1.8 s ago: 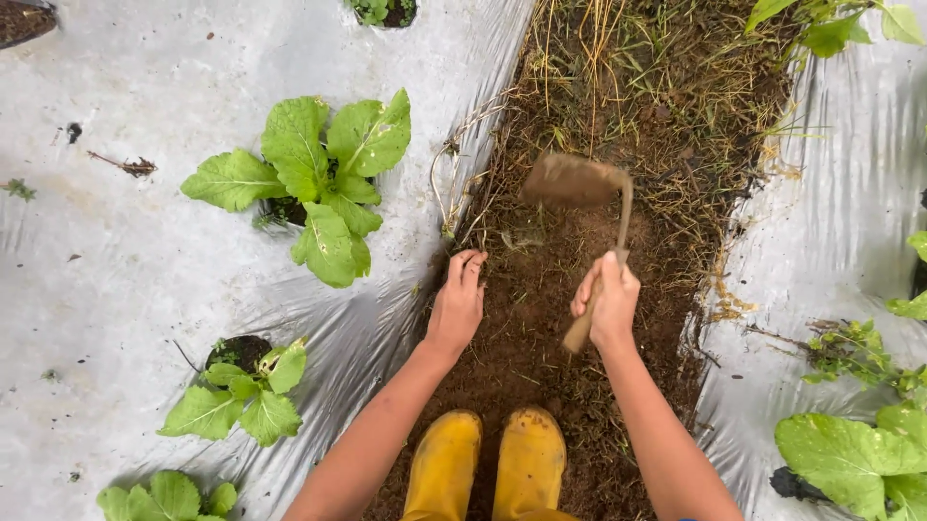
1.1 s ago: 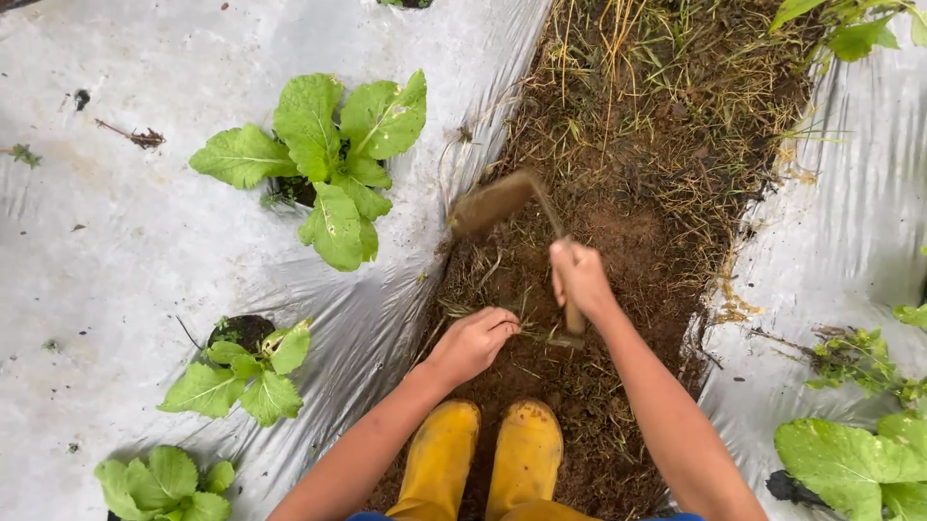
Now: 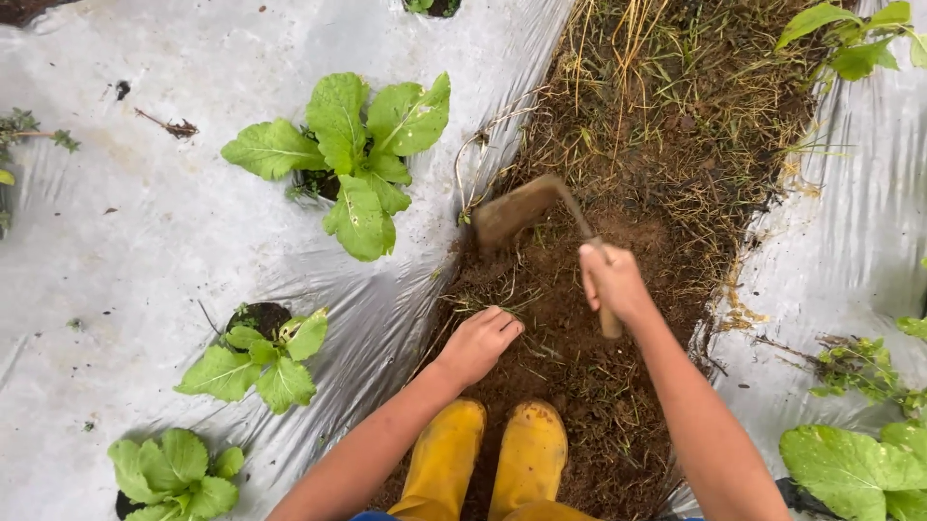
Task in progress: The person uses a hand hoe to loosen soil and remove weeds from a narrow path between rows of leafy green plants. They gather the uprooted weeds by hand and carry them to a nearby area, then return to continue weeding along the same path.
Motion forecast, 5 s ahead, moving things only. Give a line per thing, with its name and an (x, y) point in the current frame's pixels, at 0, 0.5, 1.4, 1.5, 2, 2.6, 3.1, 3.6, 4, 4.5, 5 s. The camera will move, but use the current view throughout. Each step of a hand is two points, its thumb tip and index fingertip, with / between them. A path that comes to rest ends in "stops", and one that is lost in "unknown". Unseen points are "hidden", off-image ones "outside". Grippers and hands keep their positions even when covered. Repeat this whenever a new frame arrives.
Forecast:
hand hoe with wooden handle: (577, 214) (616, 218) (559, 262) (587, 235) (629, 221) (627, 211) (623, 239) (605, 221) (571, 265) (582, 269) (595, 310)
clump of uprooted weeds: (507, 313) (513, 324) (519, 340) (520, 340) (530, 348) (531, 347) (529, 358) (532, 361) (551, 373) (549, 372) (548, 343)
left hand: (509, 332)/(513, 332) (519, 345)/(522, 349) (533, 370)/(532, 373) (536, 372)/(533, 374) (527, 354)/(529, 355) (524, 367)/(529, 365) (517, 362)/(529, 373) (528, 367)/(535, 384) (548, 385)/(556, 402) (541, 385)/(547, 399) (540, 377)/(549, 387)
right hand: (586, 246)/(583, 284) (618, 255)/(613, 292) (579, 292)/(590, 325) (593, 274)/(599, 312) (621, 255)/(608, 286) (602, 253)/(589, 283) (607, 283)/(597, 326) (593, 269)/(587, 298) (579, 298)/(584, 334) (593, 307)/(590, 332) (584, 345)/(579, 382)

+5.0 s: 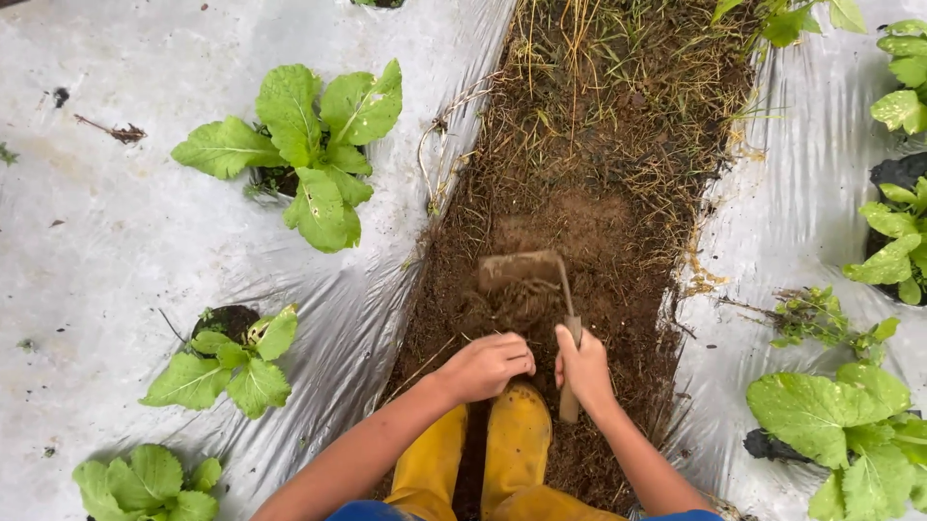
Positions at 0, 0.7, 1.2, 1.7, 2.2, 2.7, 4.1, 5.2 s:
hand hoe with wooden handle: (566, 289) (567, 209) (589, 212) (538, 281) (540, 279) (640, 246) (631, 272) (575, 334)
clump of uprooted weeds: (524, 327) (523, 324) (522, 330) (518, 332) (519, 331) (520, 337) (514, 344) (536, 349)
left hand: (520, 361)/(530, 370) (503, 344)/(519, 338) (501, 346)/(518, 343) (499, 350)/(511, 346) (500, 349)/(510, 346) (501, 354)/(512, 345) (497, 345)/(514, 339) (521, 364)/(551, 343)
right hand: (559, 325)/(557, 361) (553, 247)/(545, 269) (572, 254)/(563, 281) (541, 321)/(547, 351) (544, 324)/(545, 339) (607, 290)/(596, 297) (612, 311)/(597, 333) (559, 377)/(559, 397)

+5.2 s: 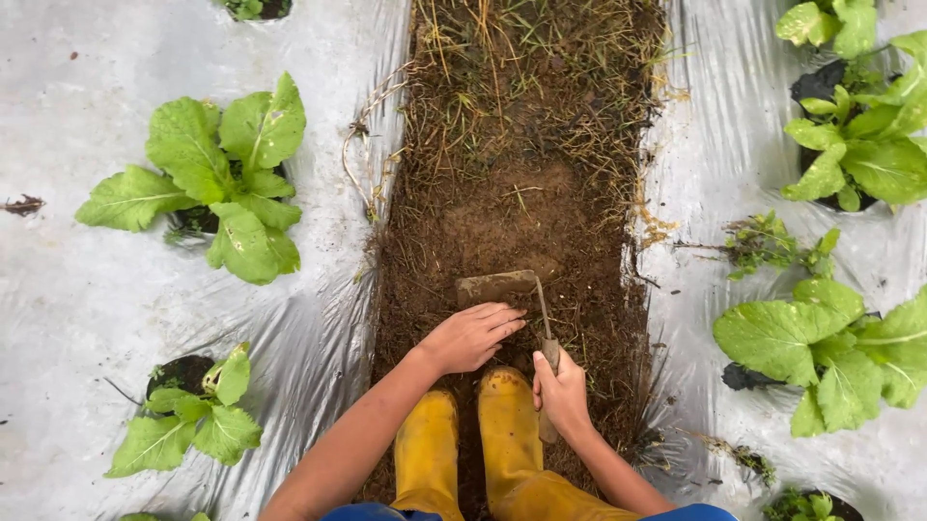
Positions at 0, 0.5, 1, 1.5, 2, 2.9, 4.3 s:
hand hoe with wooden handle: (543, 307) (608, 191) (580, 225) (535, 284) (567, 178) (539, 248) (545, 257)
clump of uprooted weeds: (510, 329) (507, 328) (505, 320) (489, 319) (487, 315) (519, 317) (499, 318)
left hand: (499, 346)/(524, 320) (497, 350)/(512, 324) (505, 339)/(509, 319) (487, 321)/(499, 303) (488, 326)/(495, 310) (525, 333)/(522, 307) (484, 313)/(501, 297)
right hand: (536, 352)/(539, 371) (581, 222)/(570, 245) (555, 263)/(546, 287) (529, 325)/(527, 357) (547, 214)/(539, 231) (557, 283)/(568, 285) (547, 300)/(559, 335)

